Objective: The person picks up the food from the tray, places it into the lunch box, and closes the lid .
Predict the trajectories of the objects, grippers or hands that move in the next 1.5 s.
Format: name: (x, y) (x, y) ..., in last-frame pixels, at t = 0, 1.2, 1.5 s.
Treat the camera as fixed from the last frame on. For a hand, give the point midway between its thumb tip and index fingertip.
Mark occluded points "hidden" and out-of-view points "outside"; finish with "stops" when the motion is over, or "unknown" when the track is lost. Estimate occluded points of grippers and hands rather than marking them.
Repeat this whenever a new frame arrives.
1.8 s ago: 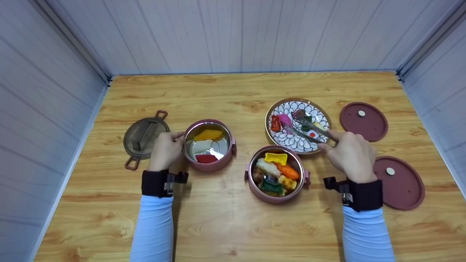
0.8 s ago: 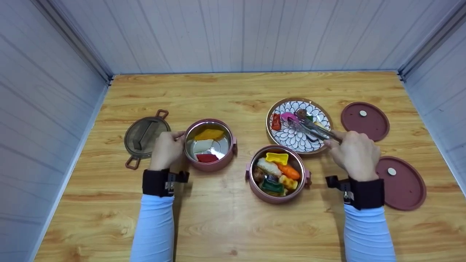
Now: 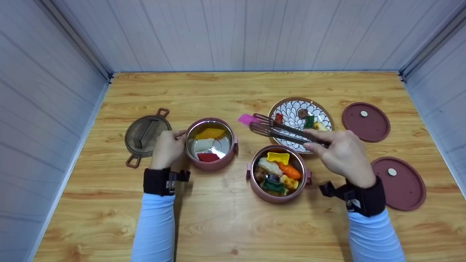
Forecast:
metal tongs: (290, 132) (233, 138) (234, 131)
pink toy food piece: (248, 119) (210, 147) (212, 149)
right hand: (300, 136) (240, 133) (244, 127)

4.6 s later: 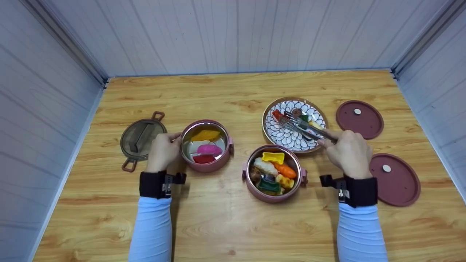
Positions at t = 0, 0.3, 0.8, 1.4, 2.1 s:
metal tongs: (307, 127) (311, 127) (299, 127) (236, 132) (225, 128)
red-orange toy food piece: (278, 115) (280, 113) (261, 111) (195, 138) (192, 138)
right hand: (318, 134) (321, 133) (311, 133) (246, 129) (234, 123)

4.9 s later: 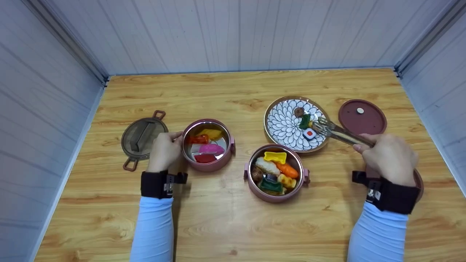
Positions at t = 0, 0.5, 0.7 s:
metal tongs: (342, 134) (331, 124) (328, 117)
right hand: (353, 139) (348, 126) (349, 113)

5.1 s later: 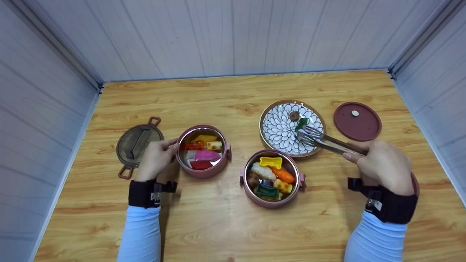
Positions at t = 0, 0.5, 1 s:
metal tongs: (333, 144) (312, 136) (252, 135)
toy sushi roll: (303, 136) (278, 125) (222, 140)
right hand: (341, 146) (324, 141) (262, 131)

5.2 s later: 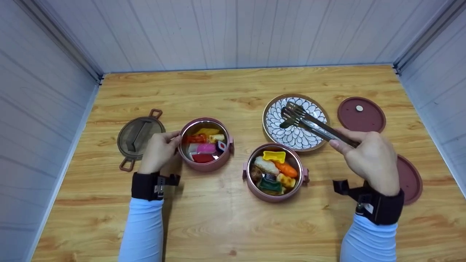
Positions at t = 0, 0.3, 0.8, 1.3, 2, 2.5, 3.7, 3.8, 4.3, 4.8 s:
metal tongs: (319, 128) (308, 128) (234, 137) (232, 146) (262, 119) (316, 111) (317, 118) (314, 118) (251, 137) (220, 140)
dark green toy vegetable: (288, 122) (277, 124) (204, 144) (209, 155) stops
round brown toy food piece: (297, 110) (297, 110) (297, 110) (297, 110) (297, 110) (297, 110) (295, 108) (288, 106) (223, 138) (194, 149)
right hand: (329, 134) (318, 134) (251, 138) (242, 146) (270, 121) (323, 115) (327, 125) (323, 124) (267, 136) (227, 137)

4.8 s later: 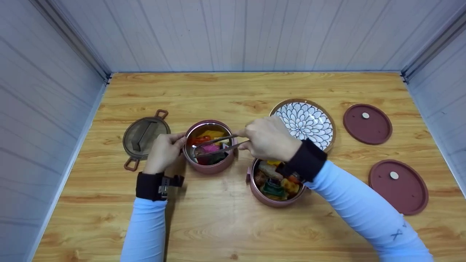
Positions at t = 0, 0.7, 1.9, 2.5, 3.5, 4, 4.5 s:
metal tongs: (224, 143) (240, 124) (314, 125) (315, 126) (319, 127) stops
round maroon lid: (398, 187) (398, 187) (398, 187) (398, 187) (398, 187) (413, 193) (404, 187)
right hand: (232, 140) (248, 123) (322, 125) (325, 125) (390, 150) (405, 170) (410, 170)

